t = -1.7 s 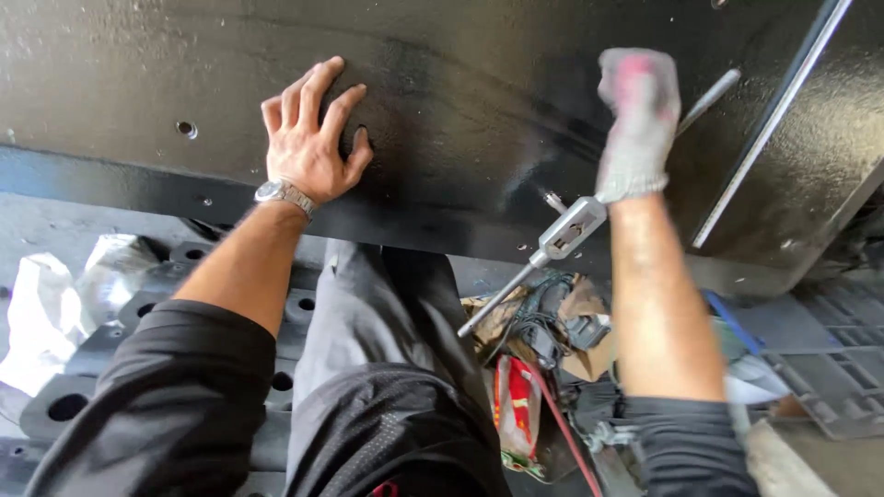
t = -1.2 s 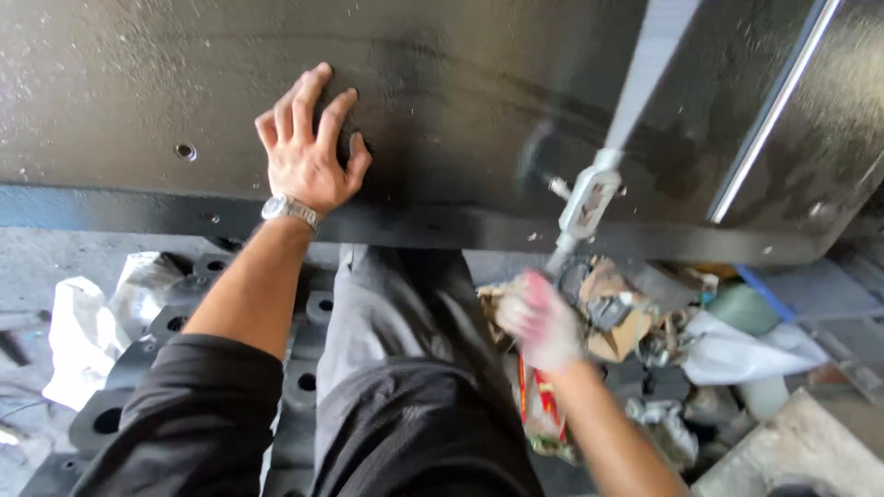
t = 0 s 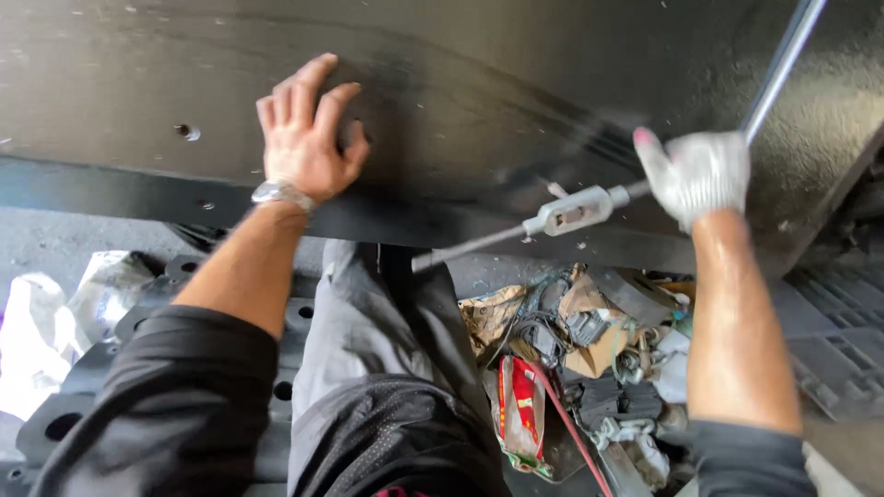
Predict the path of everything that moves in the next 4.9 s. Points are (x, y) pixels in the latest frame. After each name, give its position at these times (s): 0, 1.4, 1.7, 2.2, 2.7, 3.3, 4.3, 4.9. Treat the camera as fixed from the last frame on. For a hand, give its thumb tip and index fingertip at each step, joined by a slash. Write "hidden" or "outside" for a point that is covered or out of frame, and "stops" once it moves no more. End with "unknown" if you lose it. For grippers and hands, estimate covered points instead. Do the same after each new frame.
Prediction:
silver T-handle tap wrench: (577, 211) (574, 214) (591, 215) (567, 206) (584, 210) (587, 206) (594, 207) (657, 244)
right hand: (643, 142)/(680, 180) (606, 258)/(610, 249) (529, 241)/(533, 200) (520, 211)/(543, 205) (562, 220)/(576, 196) (606, 245)/(580, 253) (573, 237)/(583, 214) (647, 258)/(646, 247)

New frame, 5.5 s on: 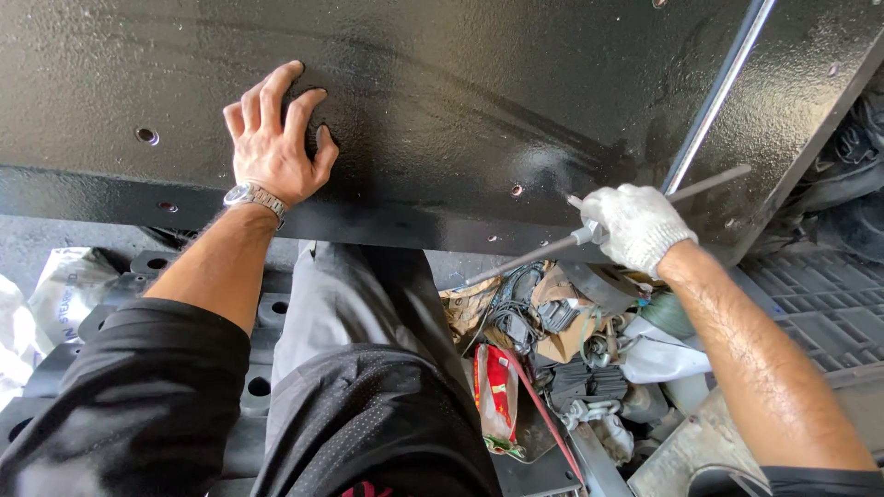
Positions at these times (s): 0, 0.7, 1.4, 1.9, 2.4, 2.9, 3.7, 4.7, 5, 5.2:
right hand: (606, 242)/(595, 227) (605, 239)/(591, 217) (584, 217)/(592, 207) (610, 192)/(619, 204) (574, 240)/(592, 215) (597, 189)/(601, 193) (578, 282)/(564, 284) (600, 271)/(588, 281) (585, 111)/(561, 87) (750, 109)/(701, 70)

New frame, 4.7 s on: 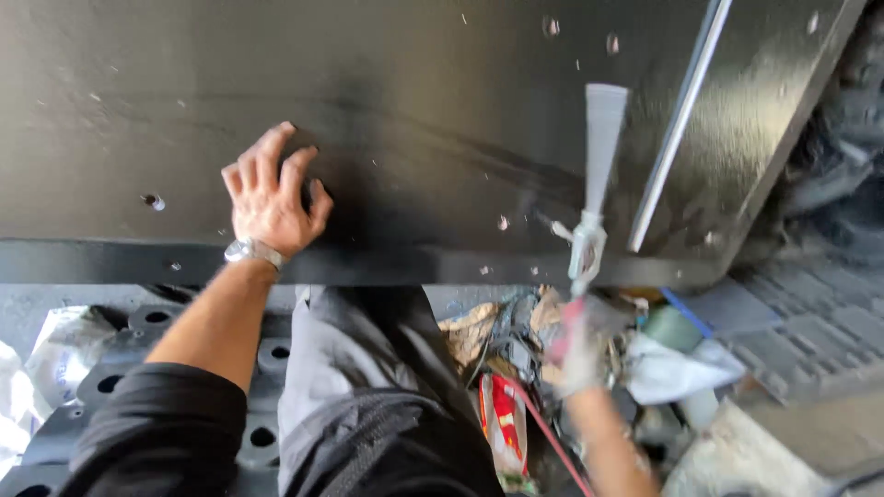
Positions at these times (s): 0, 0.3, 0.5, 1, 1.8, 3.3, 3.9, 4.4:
silver T-handle tap wrench: (587, 251) (586, 232) (596, 234) (584, 242) (598, 227) (587, 241) (591, 242) (576, 236)
right hand: (590, 287)/(580, 298) (557, 140)/(532, 121) (710, 126)/(660, 95) (648, 239)/(657, 265) (647, 98)/(643, 69) (595, 254)/(606, 247) (604, 228)/(553, 241) (569, 257)/(564, 236)

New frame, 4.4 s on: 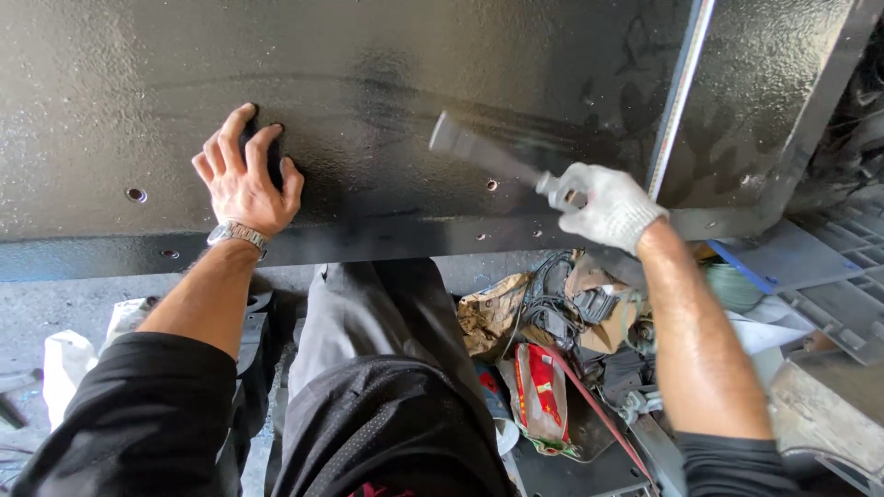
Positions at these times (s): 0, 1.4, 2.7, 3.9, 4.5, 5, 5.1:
silver T-handle tap wrench: (572, 196) outside outside outside outside outside outside
left hand: (287, 169)/(273, 132) (287, 165)/(275, 129) (453, 116)/(453, 106) (473, 32)/(484, 41) (498, 74)/(487, 64) (492, 59)/(505, 71) (485, 57)/(497, 70)
right hand: (565, 220)/(559, 198) outside outside outside outside outside outside

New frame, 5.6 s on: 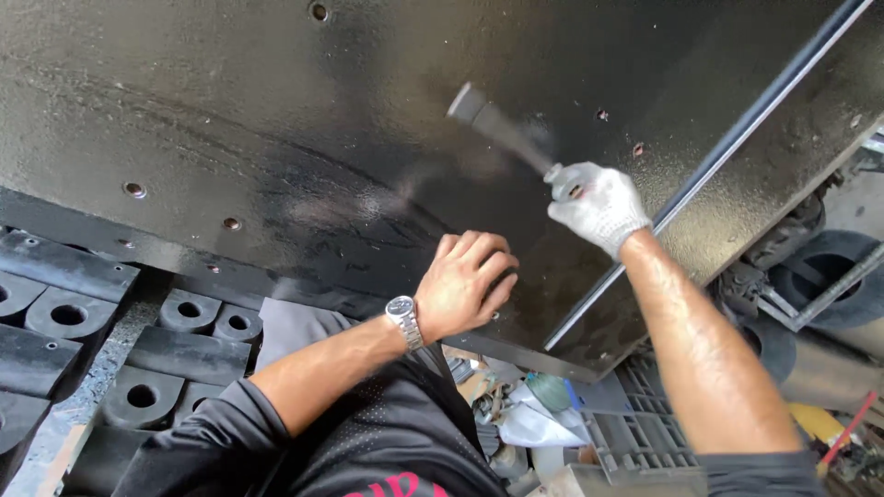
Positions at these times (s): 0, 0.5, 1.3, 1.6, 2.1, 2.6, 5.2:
silver T-handle tap wrench: (572, 188) (591, 193) (590, 194) (591, 196) (581, 210) (584, 195) hidden
left hand: (512, 281)/(513, 259) (496, 254)/(490, 247) (406, 149)/(402, 102) (408, 155)/(403, 107) (407, 154)/(403, 107) (406, 155)/(400, 108) (405, 161)/(395, 109)
right hand: (556, 209)/(559, 191) (607, 157)/(623, 171) (582, 67)/(536, 37) (682, 31)/(658, 39) (547, 267)/(543, 297) (723, 51)/(723, 6) unknown

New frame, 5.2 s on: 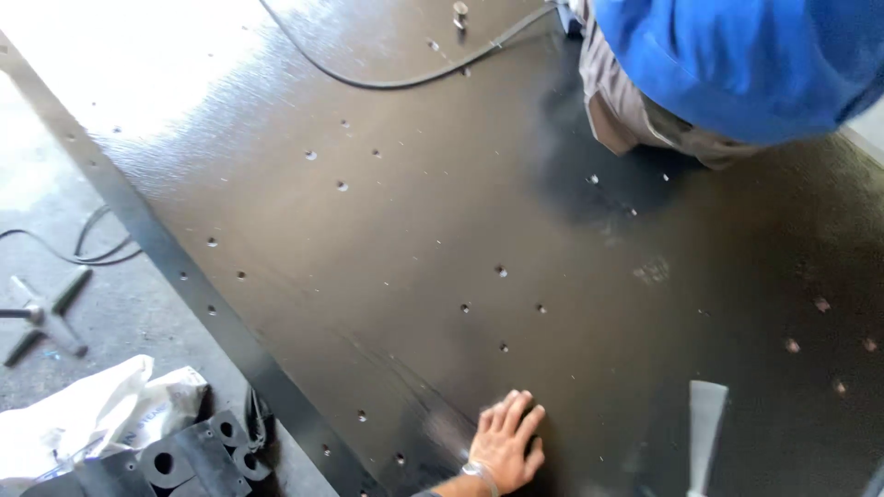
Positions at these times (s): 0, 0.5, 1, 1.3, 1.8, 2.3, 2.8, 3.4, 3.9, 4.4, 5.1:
silver T-handle tap wrench: hidden hidden outside outside outside outside outside outside outside outside (735, 460)

